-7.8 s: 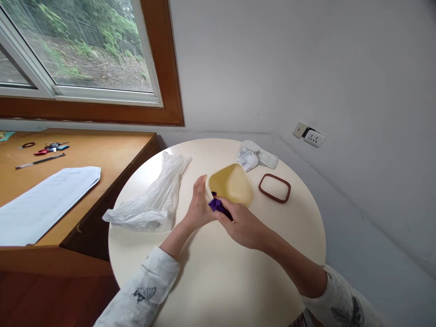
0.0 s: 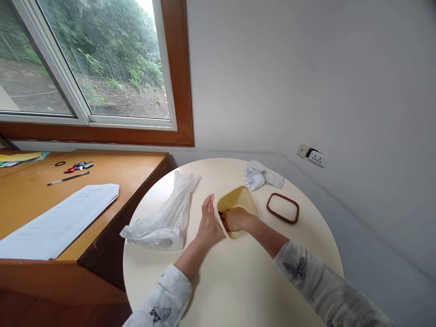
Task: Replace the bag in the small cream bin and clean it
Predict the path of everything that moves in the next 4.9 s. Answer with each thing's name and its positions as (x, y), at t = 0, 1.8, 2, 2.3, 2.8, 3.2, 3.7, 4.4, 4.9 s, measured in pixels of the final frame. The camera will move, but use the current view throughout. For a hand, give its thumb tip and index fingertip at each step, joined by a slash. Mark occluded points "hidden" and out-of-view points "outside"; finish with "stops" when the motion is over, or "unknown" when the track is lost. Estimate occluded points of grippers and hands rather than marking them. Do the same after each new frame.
small cream bin: (234, 209) hidden (239, 201) (234, 201) (228, 200) (236, 208) (237, 209) (234, 206) (231, 204)
purple cleaning cloth: (222, 216) (234, 224) (230, 218) (217, 205) (219, 218) (227, 221) (227, 211) (245, 214) (257, 222)
right hand: (222, 225)/(223, 225) (236, 231)/(236, 229) (230, 224)/(232, 225) (214, 206)/(218, 211) (219, 218)/(222, 230) (228, 223)/(232, 229) (229, 221)/(230, 221) (249, 223)/(242, 217) (260, 216)/(257, 227)

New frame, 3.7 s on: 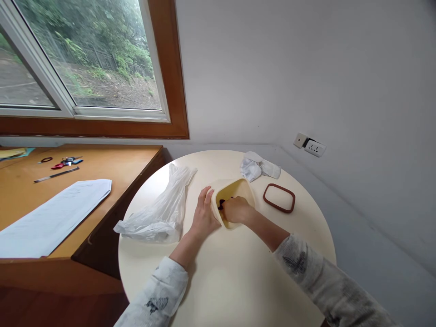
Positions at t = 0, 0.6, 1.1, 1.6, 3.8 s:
small cream bin: (232, 201) (229, 198) (226, 196) (223, 194) (218, 194)
purple cleaning cloth: (223, 203) (241, 206) (253, 213) (255, 188) (240, 194)
right hand: (225, 213)/(226, 213) (244, 214)/(238, 208) (256, 207)/(252, 218) (259, 182)/(250, 184) (246, 188)/(238, 198)

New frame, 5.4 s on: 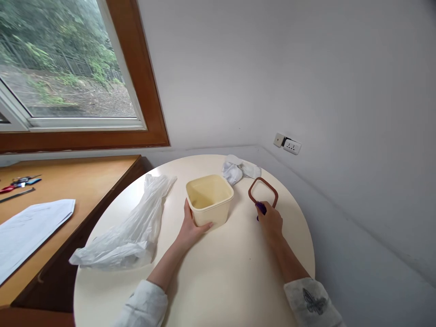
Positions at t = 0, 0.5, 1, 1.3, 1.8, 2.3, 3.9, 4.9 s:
small cream bin: (210, 201) (206, 190) (195, 177) stops
purple cleaning cloth: (260, 209) (258, 210) (250, 213) (245, 216) (224, 237) hidden (185, 223) (189, 251)
brown bin rim ring: (263, 193) (258, 192) (249, 194) (242, 196) (217, 214) (198, 226) hidden (198, 224)
left hand: (212, 221)/(188, 194) (211, 209)/(186, 188) (201, 192)/(178, 179) (198, 193)/(178, 182) (196, 214)/(198, 210) (189, 212)/(192, 211) unknown
right hand: (259, 207)/(258, 205) (256, 207)/(254, 205) (249, 210)/(247, 208) (243, 214)/(240, 212) (222, 236)/(218, 233) unknown

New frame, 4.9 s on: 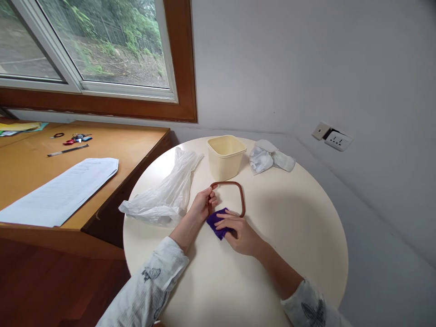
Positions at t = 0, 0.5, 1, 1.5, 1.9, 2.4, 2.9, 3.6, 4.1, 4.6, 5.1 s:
purple cleaning cloth: (219, 223) (223, 227) (231, 222) (231, 221) (245, 211) (248, 204) (264, 199) (252, 194) (253, 190) stops
brown bin rim ring: (227, 201) (223, 202) (219, 202) (233, 197) (228, 202) (232, 211) (233, 211) (233, 208) (232, 203) (242, 191) (280, 180)
left hand: (213, 189)/(217, 186) (210, 188)/(212, 187) (207, 187)/(212, 186) (217, 188)/(224, 190) (213, 188)/(212, 196) (218, 191)/(212, 201) (219, 189)/(214, 201) (215, 186)/(223, 191) (213, 184)/(225, 186) (215, 183)/(226, 185) (218, 189)/(216, 190)
right hand: (228, 231)/(215, 231) (226, 222)/(219, 219) (233, 221)/(229, 220) (229, 218)/(229, 217) (247, 211)/(239, 211) (255, 210)/(241, 206) (263, 199)/(262, 194) (253, 190)/(251, 186) (257, 187)/(252, 186) (259, 188)/(254, 183) (294, 188)/(303, 181)

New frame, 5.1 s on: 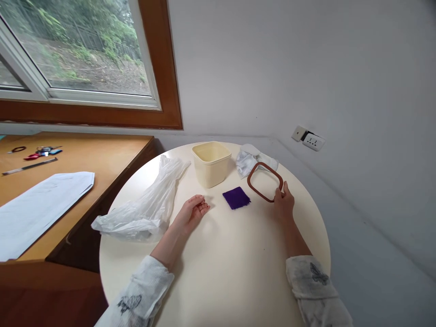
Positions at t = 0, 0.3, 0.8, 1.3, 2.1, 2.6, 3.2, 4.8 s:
small cream bin: (212, 163) (212, 163) (212, 163) (212, 163) (212, 163) (211, 163) (202, 173) (208, 180)
brown bin rim ring: (265, 183) (266, 185) (274, 189) stops
left hand: (205, 197)/(202, 199) (206, 199)/(201, 201) (205, 202)/(198, 205) (204, 202)/(196, 205) (199, 194)/(196, 190) (208, 190)/(199, 175) unknown
right hand: (278, 190)/(286, 182) (280, 191)/(285, 185) (288, 194)/(295, 187) (290, 196)/(291, 188) (227, 185)/(231, 169) (220, 183)/(230, 167) (212, 210)/(212, 188) (220, 209)/(221, 190)

